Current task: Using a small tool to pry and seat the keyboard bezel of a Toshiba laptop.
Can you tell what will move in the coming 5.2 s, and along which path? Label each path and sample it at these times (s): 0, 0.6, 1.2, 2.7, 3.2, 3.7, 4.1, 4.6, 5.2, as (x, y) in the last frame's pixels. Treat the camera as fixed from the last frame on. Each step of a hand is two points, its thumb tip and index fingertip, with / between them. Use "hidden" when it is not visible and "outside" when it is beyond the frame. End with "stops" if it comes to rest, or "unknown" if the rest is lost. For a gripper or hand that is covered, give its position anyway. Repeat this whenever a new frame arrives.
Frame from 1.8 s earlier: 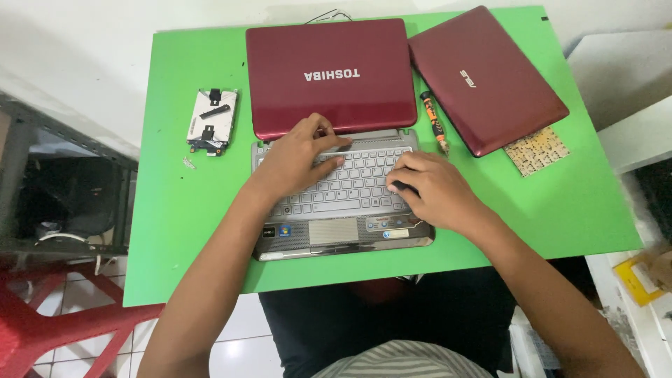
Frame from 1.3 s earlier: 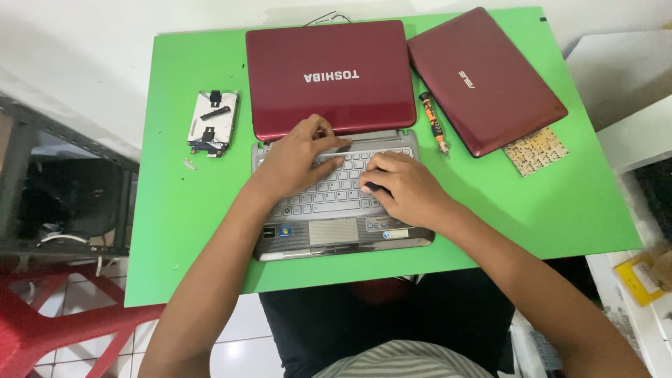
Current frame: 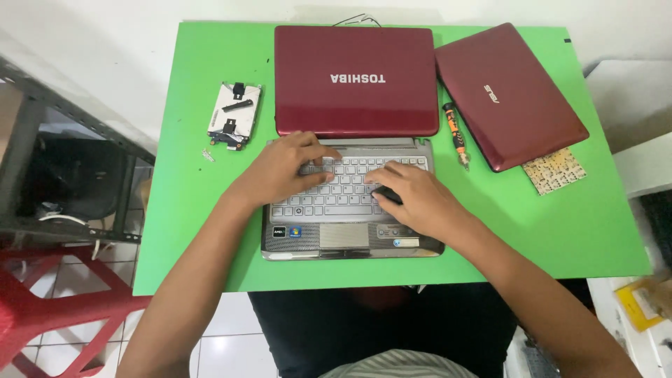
black cloth wrapped around a thin pry tool: (387, 194) (419, 199) (405, 180) (404, 174) (405, 169) (407, 170) (403, 178) (397, 174) (400, 174)
left hand: (332, 177)/(335, 161) (342, 177)/(341, 156) (379, 174)/(384, 167) (383, 171)/(380, 169) (385, 164)/(398, 144) (379, 163)/(390, 157) (380, 167)/(384, 166) (379, 171)/(389, 150) (383, 168)/(386, 165)
right hand: (378, 197)/(369, 185) (411, 203)/(404, 196) (384, 176)/(378, 166) (383, 185)/(398, 168) (400, 163)/(396, 155) (400, 162)/(399, 134) (392, 172)/(384, 159) (393, 171)/(392, 157) (395, 172)/(400, 150)

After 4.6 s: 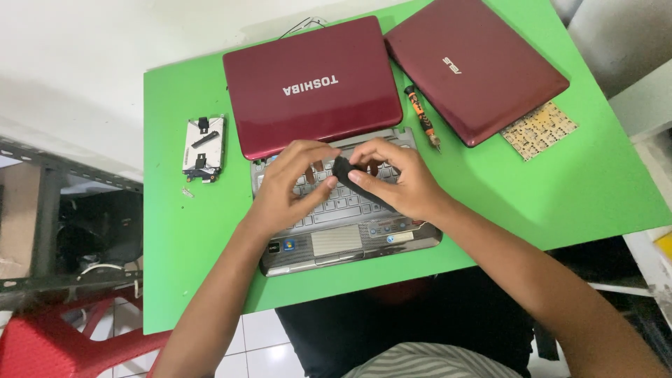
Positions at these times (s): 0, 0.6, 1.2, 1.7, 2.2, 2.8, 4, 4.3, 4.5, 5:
black cloth wrapped around a thin pry tool: (355, 176) (358, 175) (367, 184) (364, 174) (365, 175) (371, 176) (348, 178) (362, 176) (370, 177) (379, 179)
left hand: (335, 177)/(339, 155) (341, 173)/(341, 169) (344, 178)/(343, 163) (347, 175)/(348, 159) (340, 171)/(341, 159) (344, 172)/(348, 162) (335, 171)/(328, 163) (345, 175)/(340, 163) (353, 188)/(350, 166) (349, 184)/(348, 181)
right hand: (351, 174)/(347, 160) (353, 174)/(353, 152) (350, 179)/(347, 174) (351, 173)/(343, 160) (354, 165)/(345, 160) (353, 172)/(347, 165) (338, 193)/(336, 165) (353, 173)/(345, 168) (356, 174)/(350, 167) (360, 180)/(360, 174)

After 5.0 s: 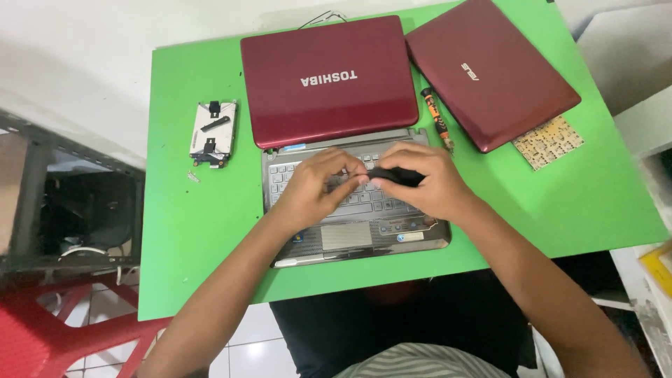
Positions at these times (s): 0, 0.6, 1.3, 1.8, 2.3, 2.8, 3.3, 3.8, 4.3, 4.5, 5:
black cloth wrapped around a thin pry tool: (396, 176) (379, 181) (384, 181) (384, 182) (372, 184) (360, 180) (368, 175) (368, 177) (366, 191) (368, 185) (359, 211)
left hand: (365, 180)/(365, 177) (324, 169)/(324, 152) (326, 169)/(323, 153) (328, 168)/(327, 150) (334, 171)/(336, 158) (342, 152)/(329, 151) (341, 152)/(335, 148) (346, 168)/(341, 145) (349, 160)/(345, 145) stops
right hand: (376, 177)/(377, 170) (378, 187)/(381, 187) (378, 182)/(377, 179) (378, 186)/(371, 181) (362, 188)/(357, 184) (358, 188)/(355, 183) (355, 178)/(356, 170) (360, 179)/(359, 175) (355, 197)/(353, 188) (355, 188)/(352, 179) (343, 217)/(343, 208)

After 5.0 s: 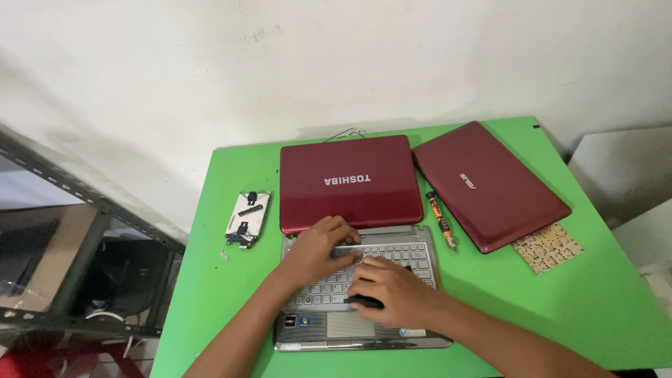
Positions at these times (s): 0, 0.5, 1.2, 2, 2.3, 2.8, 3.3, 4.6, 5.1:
black cloth wrapped around a thin pry tool: (365, 301) (368, 298) (373, 294) (374, 290) (382, 268) (380, 271) (379, 280) (372, 296) (375, 282)
left hand: (359, 254)/(357, 242) (360, 255)/(358, 243) (367, 268)/(370, 252) (360, 256)/(362, 250) stops
right hand: (350, 306)/(351, 297) (355, 302)/(355, 294) (360, 303)/(358, 293) (362, 295)/(360, 287) (371, 272)/(369, 262) (371, 270)/(372, 270) (369, 283)/(370, 282) (359, 301)/(355, 292) (362, 285)/(365, 279)

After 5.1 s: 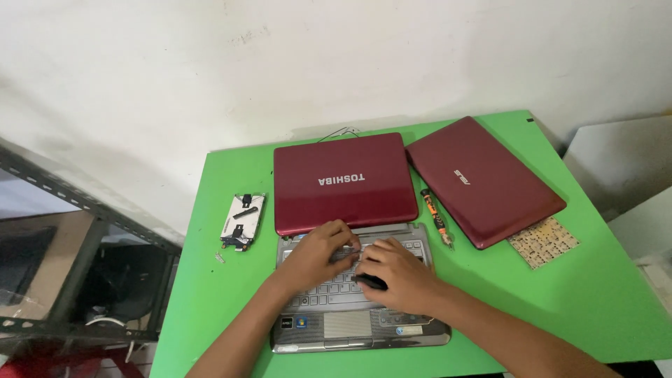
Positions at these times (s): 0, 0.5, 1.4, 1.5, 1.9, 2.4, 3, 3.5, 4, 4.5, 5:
black cloth wrapped around a thin pry tool: (371, 281) (363, 292) (375, 275) (377, 267) (369, 293) (371, 287) (381, 266) (373, 277) (352, 300) (340, 287) (343, 284)
left hand: (356, 256)/(358, 249) (356, 255)/(358, 249) (355, 266)/(359, 257) (355, 266)/(360, 257) (356, 259)/(360, 256) (356, 264)/(355, 258) (350, 257)/(351, 249) (353, 261)/(354, 250) (352, 263)/(359, 242) (335, 253)/(336, 247) (338, 251)/(333, 245)
right hand: (358, 284)/(361, 278) (352, 299)/(351, 288) (365, 275)/(367, 272) (370, 271)/(370, 265) (356, 300)/(355, 292) (359, 291)/(361, 283) (371, 268)/(376, 263) (363, 277)/(367, 274) (338, 300)/(343, 298) (329, 285)/(335, 283) (333, 284)/(337, 281)

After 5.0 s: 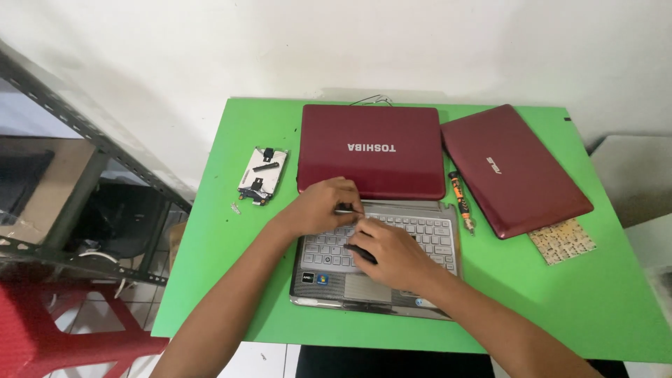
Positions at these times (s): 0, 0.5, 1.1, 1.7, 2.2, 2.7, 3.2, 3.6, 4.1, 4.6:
black cloth wrapped around a thin pry tool: (361, 253) (365, 269) (363, 268) (364, 268) (367, 269) (367, 269) (364, 267) (355, 266) (353, 268) (364, 264)
right hand: (352, 252)/(355, 250) (354, 271)/(355, 266) (350, 269)/(353, 265) (351, 270)/(351, 266) (354, 271)/(355, 268) (352, 271)/(352, 268) (350, 269)/(355, 266) (341, 267)/(344, 263) (339, 267)/(342, 266) (351, 268)/(352, 263)

